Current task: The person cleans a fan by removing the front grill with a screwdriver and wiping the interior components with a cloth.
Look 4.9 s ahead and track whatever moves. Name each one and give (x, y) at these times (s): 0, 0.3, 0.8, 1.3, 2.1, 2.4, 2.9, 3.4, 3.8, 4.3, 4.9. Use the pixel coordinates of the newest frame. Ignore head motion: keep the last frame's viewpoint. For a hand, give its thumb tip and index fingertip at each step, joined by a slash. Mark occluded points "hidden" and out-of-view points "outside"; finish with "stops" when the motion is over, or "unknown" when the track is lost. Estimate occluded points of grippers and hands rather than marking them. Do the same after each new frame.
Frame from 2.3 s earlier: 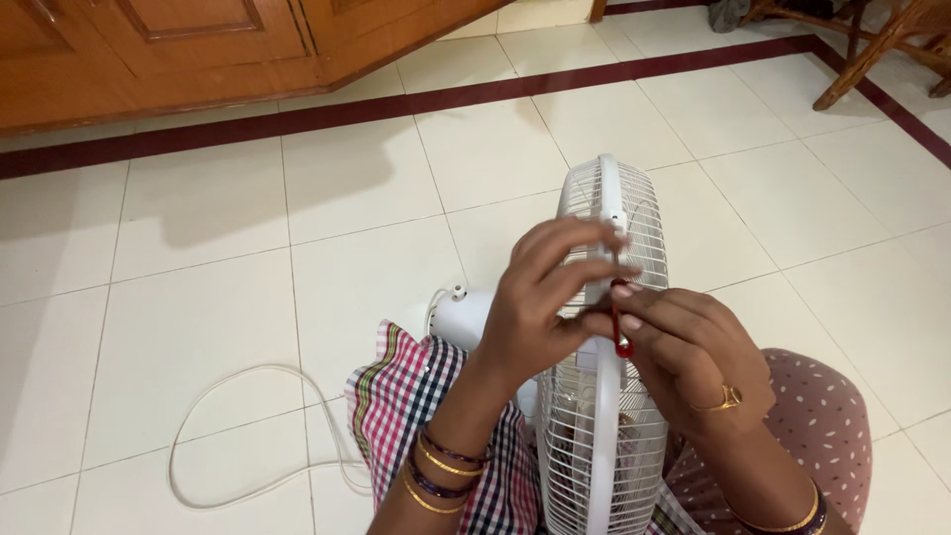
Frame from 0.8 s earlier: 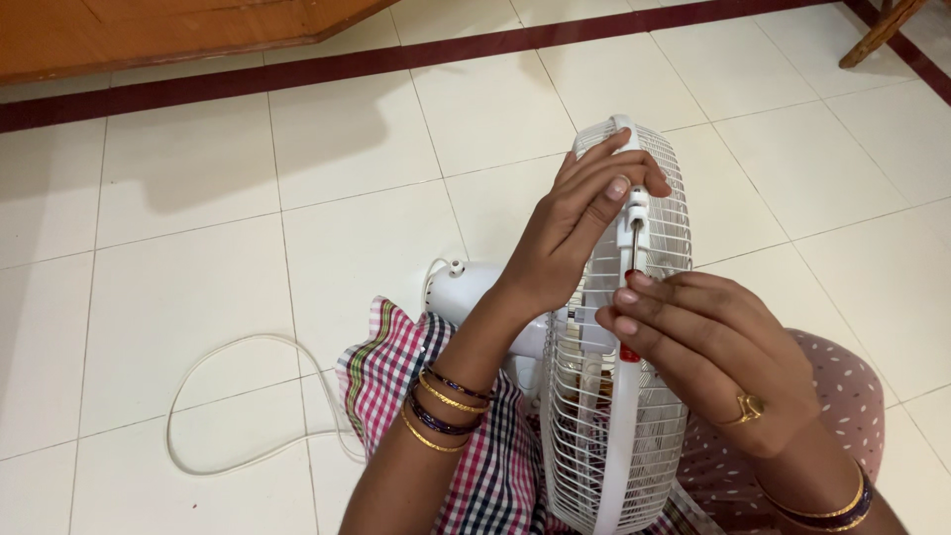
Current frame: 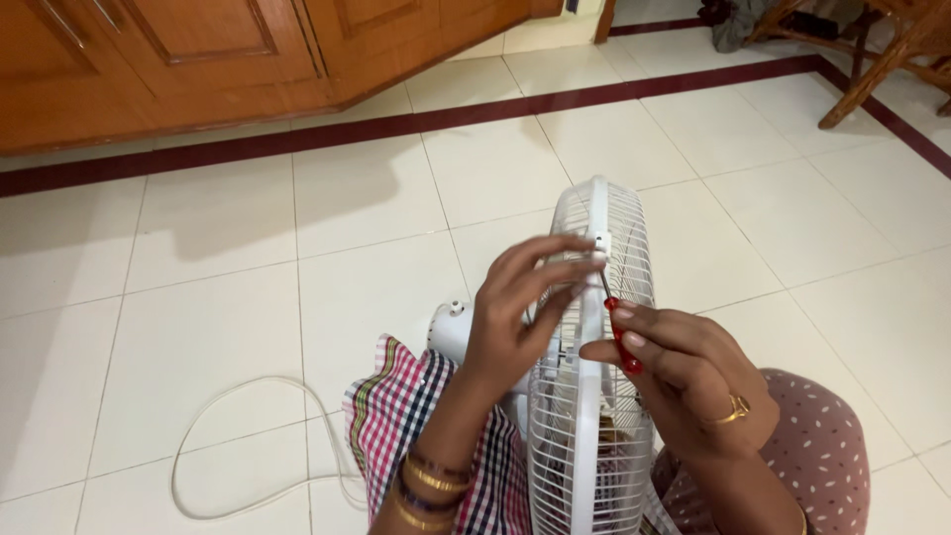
white table fan: (588, 372) (588, 372) (588, 372) (600, 365) (597, 365) (600, 368) (595, 358) (569, 362) (546, 346) stops
red-handled screwdriver: (614, 312) (611, 322) (605, 314) (599, 305) (608, 311) (616, 319) (660, 347) (604, 326) (617, 317) (627, 310) (600, 299)
left hand: (589, 288)/(603, 263) (602, 315)/(600, 293) (592, 296)/(600, 272) (591, 204)/(642, 242) (580, 203)/(643, 244) (583, 210)/(641, 246) (595, 216)/(619, 211) (578, 241)/(609, 230) (569, 235)/(595, 220) (569, 238)/(594, 233) (575, 233)/(604, 224)
right hand: (603, 344)/(636, 344) (601, 348)/(626, 340) (606, 380)/(584, 338) (584, 379)/(569, 351) (598, 356)/(601, 337) (592, 344)/(643, 363) (638, 382)/(697, 380) (621, 400)/(615, 366) (622, 368)/(628, 359) (637, 362)/(640, 364) (608, 349)/(607, 336)

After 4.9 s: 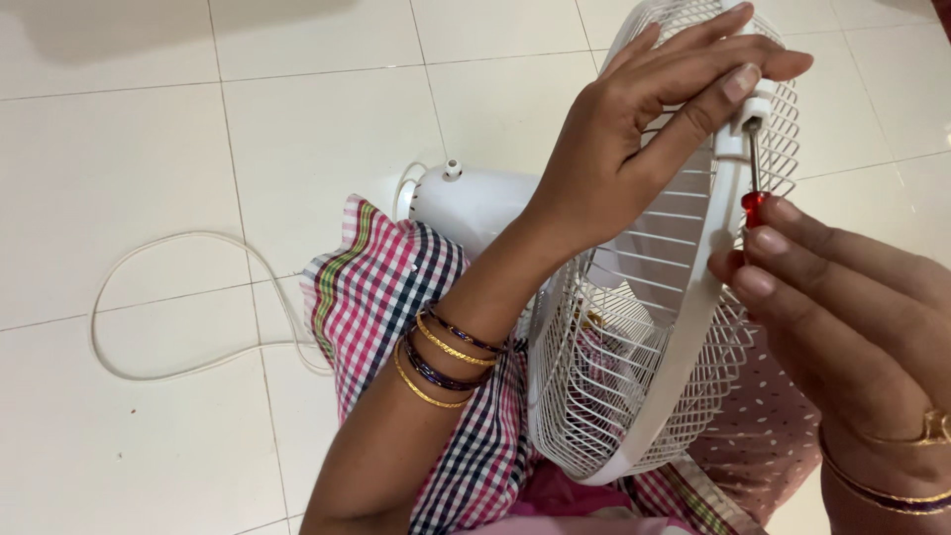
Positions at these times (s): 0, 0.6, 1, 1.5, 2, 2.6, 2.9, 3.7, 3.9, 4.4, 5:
white table fan: (654, 260) (662, 257) (660, 277) (673, 285) (662, 287) (659, 278) (661, 278) (675, 299) (686, 300) (675, 201) (636, 179)
red-handled screwdriver: (755, 208) (780, 204) (772, 218) (734, 225) (728, 228) (729, 213) (737, 200) (741, 225) (755, 215) (883, 294) hidden
left hand: (740, 98)/(774, 90) (746, 103)/(776, 83) (724, 179)/(759, 131) (721, 204)/(743, 192) (691, 134)/(744, 77) (684, 133)/(733, 92) (685, 127)/(736, 97) (695, 136)/(750, 105) (691, 141)/(748, 100) (622, 297)/(562, 184) (616, 304)/(586, 214)
right hand: (742, 279)/(758, 264) (739, 247)/(811, 258) (748, 248)/(829, 258) (703, 331)/(690, 290) (718, 330)/(702, 300) (704, 299)/(705, 275) (705, 282)/(705, 262) (680, 255)/(763, 279) (718, 244)/(802, 271) (897, 296)/(923, 285) (715, 378)/(718, 378)

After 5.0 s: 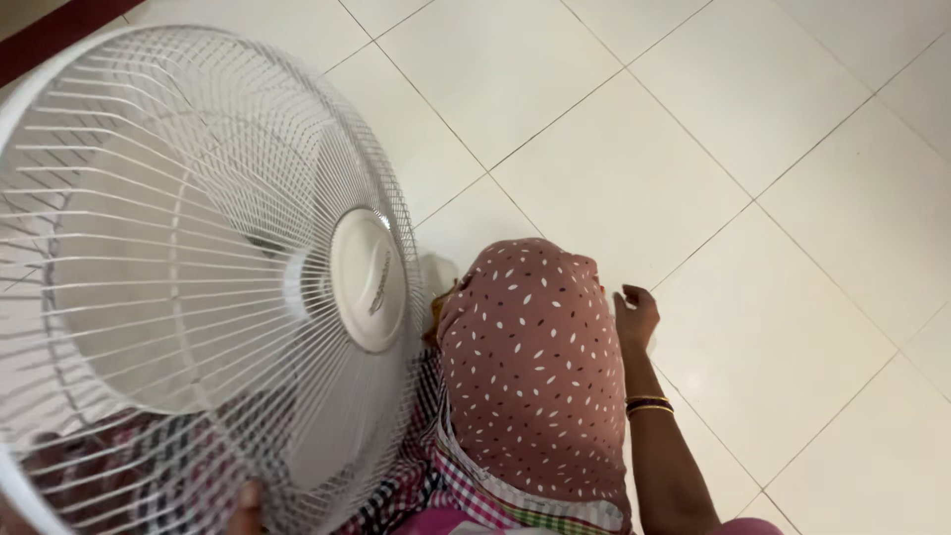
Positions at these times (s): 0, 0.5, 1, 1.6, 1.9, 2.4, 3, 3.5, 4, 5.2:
white table fan: (208, 275) (126, 242) (178, 239) (77, 297) (56, 348) (47, 333) (56, 321) (48, 327) (41, 343) outside
yellow cleaning cloth: (438, 309) (438, 309) (424, 338) (272, 257) outside outside (86, 314) outside outside outside
left hand: (188, 478)/(23, 441) outside outside outside outside outside outside outside outside outside
right hand: (613, 299)/(620, 296) (558, 345)/(562, 341) (560, 288)/(564, 282) unknown

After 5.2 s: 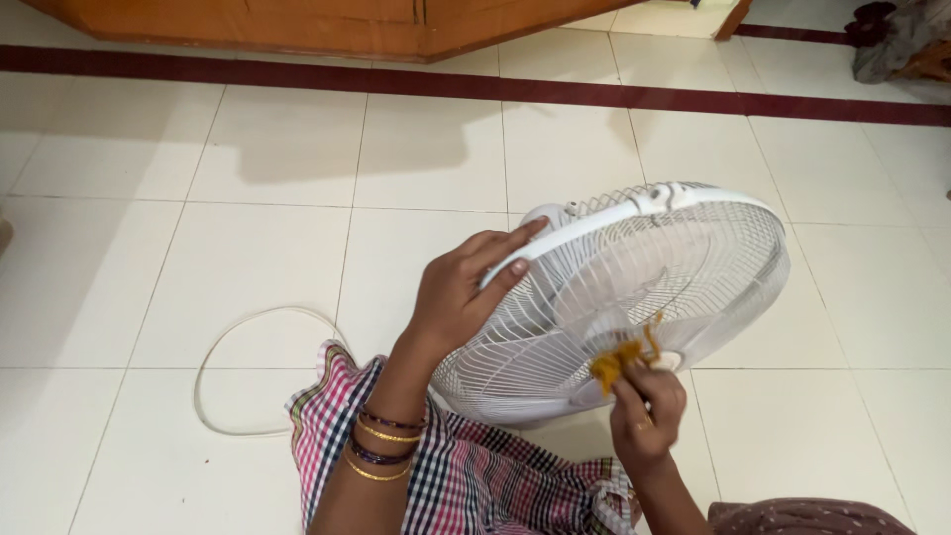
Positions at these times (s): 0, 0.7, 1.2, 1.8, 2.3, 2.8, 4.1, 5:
white table fan: (606, 302) (589, 305) (568, 327) (565, 319) (551, 323) (566, 318) (591, 325) (604, 324)
yellow cleaning cloth: (620, 363) (622, 355) (520, 253) (543, 314) (619, 374) (593, 375) (539, 375) (615, 384)
left hand: (526, 261)/(538, 219) (495, 270)/(531, 216) (489, 260)/(529, 267) (487, 267)/(546, 224) (499, 275)/(548, 225) (526, 284)/(549, 233) (528, 286)/(533, 239) (534, 286)/(544, 236)
right hand: (624, 376)/(617, 375) (624, 362)/(618, 370) (527, 285)/(521, 284) (549, 327)/(540, 333) (608, 377)/(607, 390) (586, 391)/(586, 401) (543, 391)/(547, 398) (627, 398)/(629, 401)

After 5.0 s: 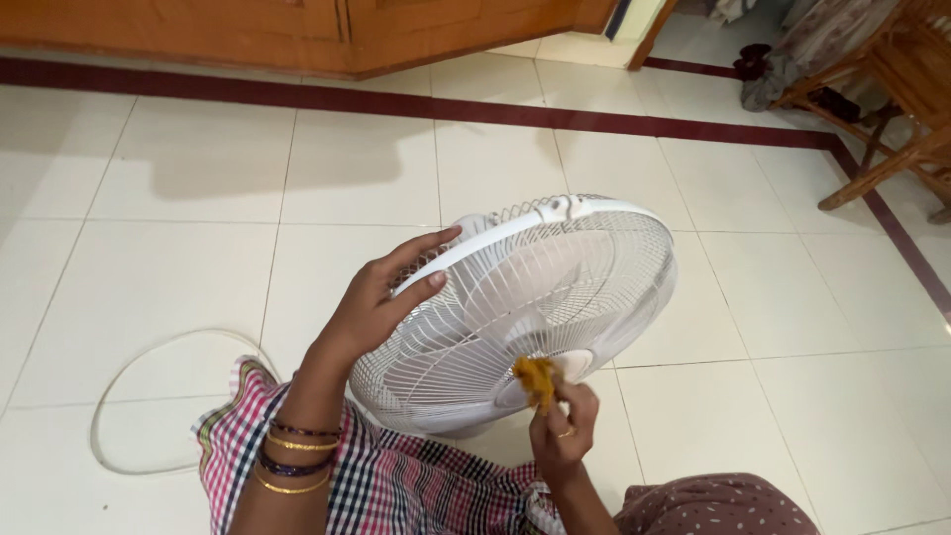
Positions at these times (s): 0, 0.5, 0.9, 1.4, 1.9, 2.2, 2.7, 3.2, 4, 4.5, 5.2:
white table fan: (513, 315) (530, 318) (542, 313) (563, 293) (566, 287) (565, 295) (556, 295) stops
yellow cleaning cloth: (536, 377) (559, 323) (588, 199) (557, 330) (555, 325) (606, 256) (548, 345) (613, 274) (626, 259) (651, 241) (649, 281)
left hand: (447, 283)/(456, 238) (578, 213)/(572, 183) (577, 209)/(575, 193) (577, 204)/(578, 198) (575, 202)/(580, 194) (573, 211)/(581, 201) (568, 206)/(574, 198) (561, 211)/(569, 204) (612, 208)/(586, 200) (612, 212)/(583, 206) (611, 210)/(590, 202)
right hand: (548, 390)/(548, 392) (563, 351)/(564, 342) (598, 230)/(605, 211) (573, 353)/(576, 341) (569, 350)/(573, 336) (626, 282)/(628, 264) (564, 360)/(567, 359) (622, 303)/(622, 293) (641, 291)/(641, 287) (656, 263)/(662, 258) (647, 300)/(654, 293)

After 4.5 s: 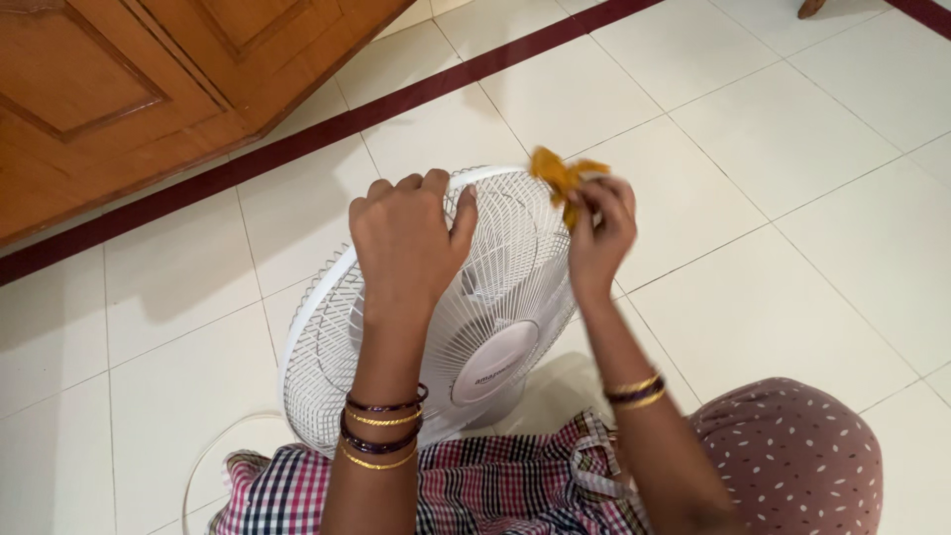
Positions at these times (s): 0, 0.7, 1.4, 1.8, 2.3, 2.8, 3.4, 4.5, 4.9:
yellow cleaning cloth: (562, 177) (581, 218) (585, 252) (563, 280) (585, 189) (583, 273) (540, 334) (601, 259) (552, 339)
right hand: (578, 198)/(580, 191) (588, 238)/(591, 229) (589, 267)/(589, 264) (566, 299)/(567, 292) (598, 206)/(600, 199) (580, 294)/(594, 283) (529, 355)/(533, 354) (600, 261)/(599, 248) (535, 354)/(545, 346)

